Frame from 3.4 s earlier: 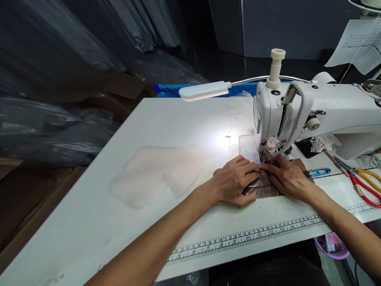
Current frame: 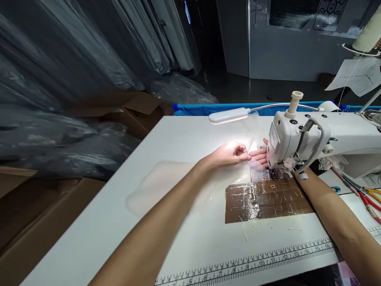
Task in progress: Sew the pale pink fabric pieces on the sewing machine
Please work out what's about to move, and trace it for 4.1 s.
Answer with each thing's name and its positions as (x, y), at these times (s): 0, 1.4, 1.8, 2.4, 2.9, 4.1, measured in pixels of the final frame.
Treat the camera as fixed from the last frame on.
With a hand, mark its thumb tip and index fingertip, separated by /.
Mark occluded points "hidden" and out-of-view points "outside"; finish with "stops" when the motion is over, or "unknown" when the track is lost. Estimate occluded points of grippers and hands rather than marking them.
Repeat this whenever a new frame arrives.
sheer pale pink fabric piece: (256, 155) (252, 157) (254, 168) (258, 173) (263, 185) (259, 184)
blue thread snips: (335, 189) (335, 189) (335, 189) (335, 189) (316, 194) (277, 190)
left hand: (249, 157)/(243, 161) (247, 170)/(240, 167) (251, 178)/(244, 179) (257, 179)/(249, 182) (277, 196)/(268, 197) (273, 191)/(261, 195)

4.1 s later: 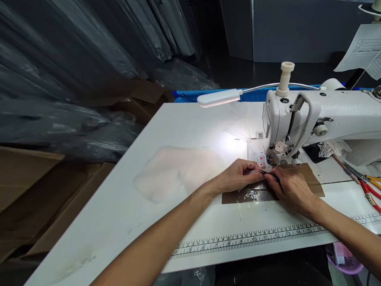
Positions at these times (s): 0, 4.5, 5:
sheer pale pink fabric piece: (253, 170) (230, 143) (235, 143)
blue thread snips: (271, 176) (308, 168) (308, 168)
left hand: (266, 177)/(255, 180) (222, 139)/(226, 133) (264, 179)/(268, 170)
right hand: (265, 174)/(269, 177) (346, 199)/(323, 191) unknown

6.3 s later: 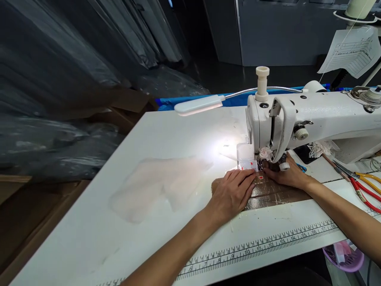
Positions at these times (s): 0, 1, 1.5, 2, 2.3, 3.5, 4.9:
sheer pale pink fabric piece: (141, 189) (144, 191) (141, 192) (234, 211) (250, 244) (262, 191) (260, 188)
left hand: (253, 184)/(261, 175) (143, 161)/(148, 161) (144, 169)/(149, 168) (227, 206)/(230, 201) (253, 226)/(252, 204) (226, 139)/(223, 126) (233, 174)/(232, 175)
right hand: (265, 168)/(265, 167) (281, 172)/(279, 170) (281, 172)/(281, 170) (267, 208)/(253, 190) (266, 258)/(266, 254) (272, 167)/(268, 184) (274, 177)/(276, 175)

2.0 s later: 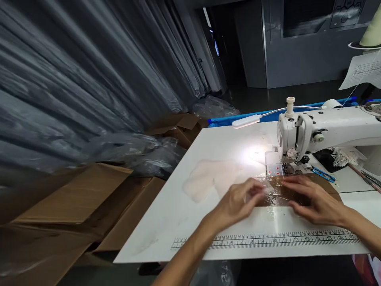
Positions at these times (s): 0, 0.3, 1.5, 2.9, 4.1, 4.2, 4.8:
sheer pale pink fabric piece: (265, 197) (278, 224) (286, 188) (285, 186) (274, 185) stops
left hand: (260, 192)/(262, 190) (281, 205)/(279, 192) (256, 146)/(254, 137) (263, 172)/(261, 174) (269, 182)/(263, 168) (268, 181)/(261, 166) (270, 175)/(261, 163)
right hand: (290, 201)/(279, 185) (290, 234)/(290, 236) (295, 167)/(291, 184) (297, 179)/(299, 178) (289, 185)/(279, 180) stops

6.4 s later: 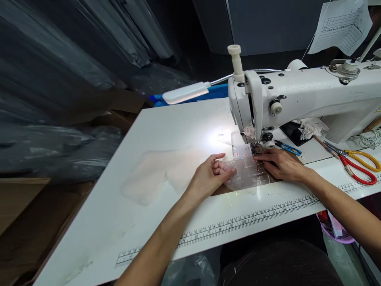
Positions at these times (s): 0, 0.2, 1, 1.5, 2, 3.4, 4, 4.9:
sheer pale pink fabric piece: (243, 168) (243, 167) (242, 169) (243, 167) (245, 165) (246, 165) (248, 164) (246, 156)
left hand: (239, 169)/(227, 155) (240, 169)/(227, 155) (236, 168)/(226, 155) (238, 161)/(238, 160) (249, 159)/(252, 151) (248, 161)/(252, 151) (250, 167)/(253, 164) (250, 164)/(251, 156)
right hand: (263, 162)/(251, 160) (265, 161)/(252, 160) (265, 170)/(253, 172) (264, 170)/(253, 172) (264, 168)/(252, 166) (263, 167)/(252, 166) (263, 167)/(252, 166) (264, 164)/(252, 159)

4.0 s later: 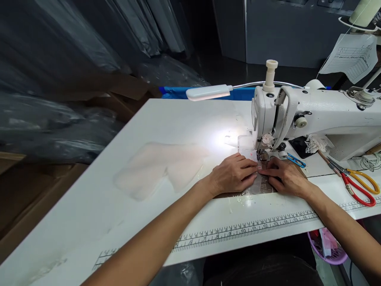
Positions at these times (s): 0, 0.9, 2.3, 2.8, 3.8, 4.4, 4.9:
sheer pale pink fabric piece: (253, 170) (251, 162) (250, 159) (250, 159) (247, 152) (246, 147) (244, 143)
left hand: (255, 173)/(258, 171) (256, 170)/(256, 163) (257, 173)/(256, 177) (258, 175)/(257, 178) (252, 178)/(258, 171) (252, 175)/(258, 164) (253, 172)/(257, 161)
right hand: (268, 175)/(257, 173) (269, 173)/(257, 165) (270, 170)/(258, 163) (269, 171)/(257, 167) (266, 173)/(257, 166) (267, 171)/(258, 165) (274, 152)/(277, 162)

